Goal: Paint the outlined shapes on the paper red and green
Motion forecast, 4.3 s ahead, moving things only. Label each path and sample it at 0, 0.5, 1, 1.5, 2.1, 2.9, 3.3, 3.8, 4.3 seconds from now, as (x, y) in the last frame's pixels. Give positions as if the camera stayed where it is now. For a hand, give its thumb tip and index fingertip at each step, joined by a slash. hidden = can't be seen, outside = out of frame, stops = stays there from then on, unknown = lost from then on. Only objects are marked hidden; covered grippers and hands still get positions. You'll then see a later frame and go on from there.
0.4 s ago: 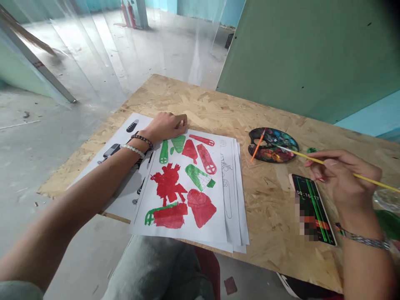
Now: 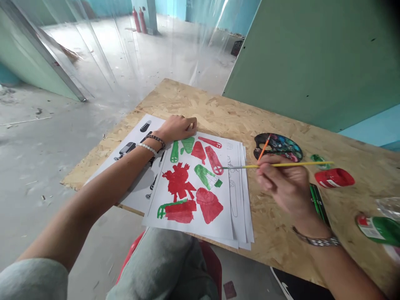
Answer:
yellow paintbrush: (275, 165) (243, 167) (245, 168) (247, 166) (245, 165) (248, 167) (249, 170) (249, 167) (250, 166)
right hand: (260, 165)/(259, 164) (236, 165)/(231, 167) (230, 170)/(230, 170) (229, 168)/(231, 171) (230, 168)/(231, 171) (234, 170)/(234, 173) (232, 173)/(231, 175) (233, 170)/(233, 173) (234, 169)/(235, 170)

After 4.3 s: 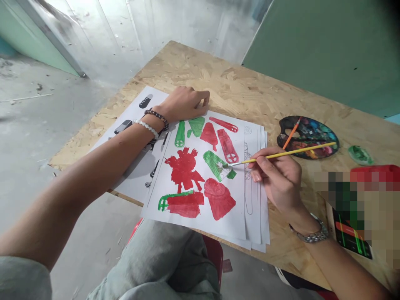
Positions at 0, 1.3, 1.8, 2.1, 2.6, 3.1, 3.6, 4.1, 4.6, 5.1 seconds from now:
yellow paintbrush: (279, 155) (283, 157) (285, 159) (289, 158) (288, 156) (289, 158) (305, 159) outside outside outside
right hand: (255, 158)/(255, 160) (255, 158)/(254, 160) (255, 160)/(253, 161) (257, 160)/(256, 162) (266, 156)/(267, 159) (269, 160)/(269, 159) (276, 157)/(277, 157) outside unknown

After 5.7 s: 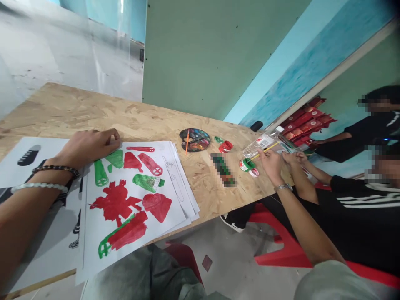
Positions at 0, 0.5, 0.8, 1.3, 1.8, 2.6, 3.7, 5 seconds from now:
yellow paintbrush: (264, 150) (277, 149) (270, 148) (239, 150) (179, 161) (185, 174) (183, 170) (182, 168)
left hand: (119, 143)/(114, 144) (118, 142)/(114, 144) (118, 143)/(114, 144) (117, 144)/(116, 143) (118, 143)/(118, 143) (119, 143)/(119, 142) stops
right hand: (258, 146)/(261, 157) (278, 140)/(270, 150) (273, 142)/(267, 149) (237, 147)/(235, 149) (170, 163)/(168, 168) (172, 181)/(167, 178) (176, 172)/(173, 174) (174, 172)/(172, 175)

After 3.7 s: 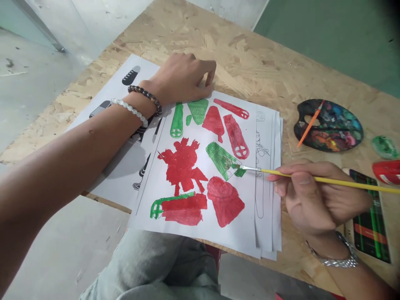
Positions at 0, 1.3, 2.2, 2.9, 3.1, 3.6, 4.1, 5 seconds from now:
yellow paintbrush: (316, 178) (319, 174) (321, 174) (320, 173) (323, 173) (327, 169) (328, 164) (334, 168)
left hand: (207, 85)/(208, 85) (205, 87)/(209, 84) (209, 89)/(213, 86) (208, 91)/(217, 84) (209, 89)/(216, 86) (208, 89)/(217, 85) (210, 89)/(217, 86) (208, 87)/(211, 86)
right hand: (287, 171)/(280, 171) (287, 169)/(277, 172) (284, 171)/(273, 176) (288, 169)/(278, 174) (290, 170)/(280, 175) (290, 163)/(281, 168) (287, 159)/(279, 163) (287, 159)/(279, 163)

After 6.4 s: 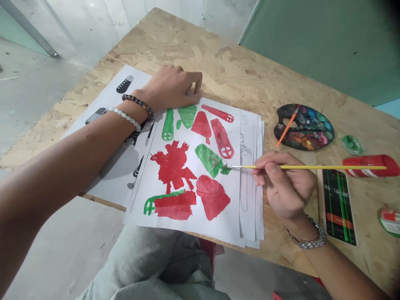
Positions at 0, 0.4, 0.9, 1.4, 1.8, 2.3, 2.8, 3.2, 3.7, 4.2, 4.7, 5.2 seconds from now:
yellow paintbrush: (304, 167) (303, 167) (307, 166) (310, 166) (307, 163) (303, 166) (302, 163) (301, 160) (309, 161) (305, 161) (287, 159) (288, 165)
right hand: (267, 163)/(258, 168) (270, 163)/(260, 172) (272, 162)/(263, 172) (272, 161)/(265, 170) (271, 158)/(263, 164) (265, 159)/(257, 165) (267, 156)/(260, 161) (267, 155)/(259, 162) (275, 154)/(268, 162) (274, 155)/(270, 157) (264, 157)/(262, 156) (259, 166)/(250, 170)

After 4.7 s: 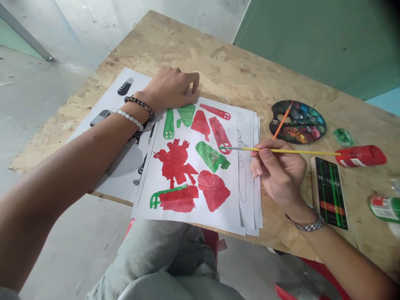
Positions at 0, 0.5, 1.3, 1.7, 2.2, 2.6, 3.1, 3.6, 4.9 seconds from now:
yellow paintbrush: (281, 151) (282, 156) (283, 158) (289, 155) (291, 156) (289, 155) (286, 152) (287, 153) (282, 169)
right hand: (260, 150)/(259, 149) (256, 159)/(249, 163) (256, 161)/(250, 164) (259, 157)/(252, 161) (259, 156)/(252, 160) (257, 156)/(251, 160) (259, 152)/(254, 156) (253, 149)/(249, 154) (245, 165)/(238, 164)

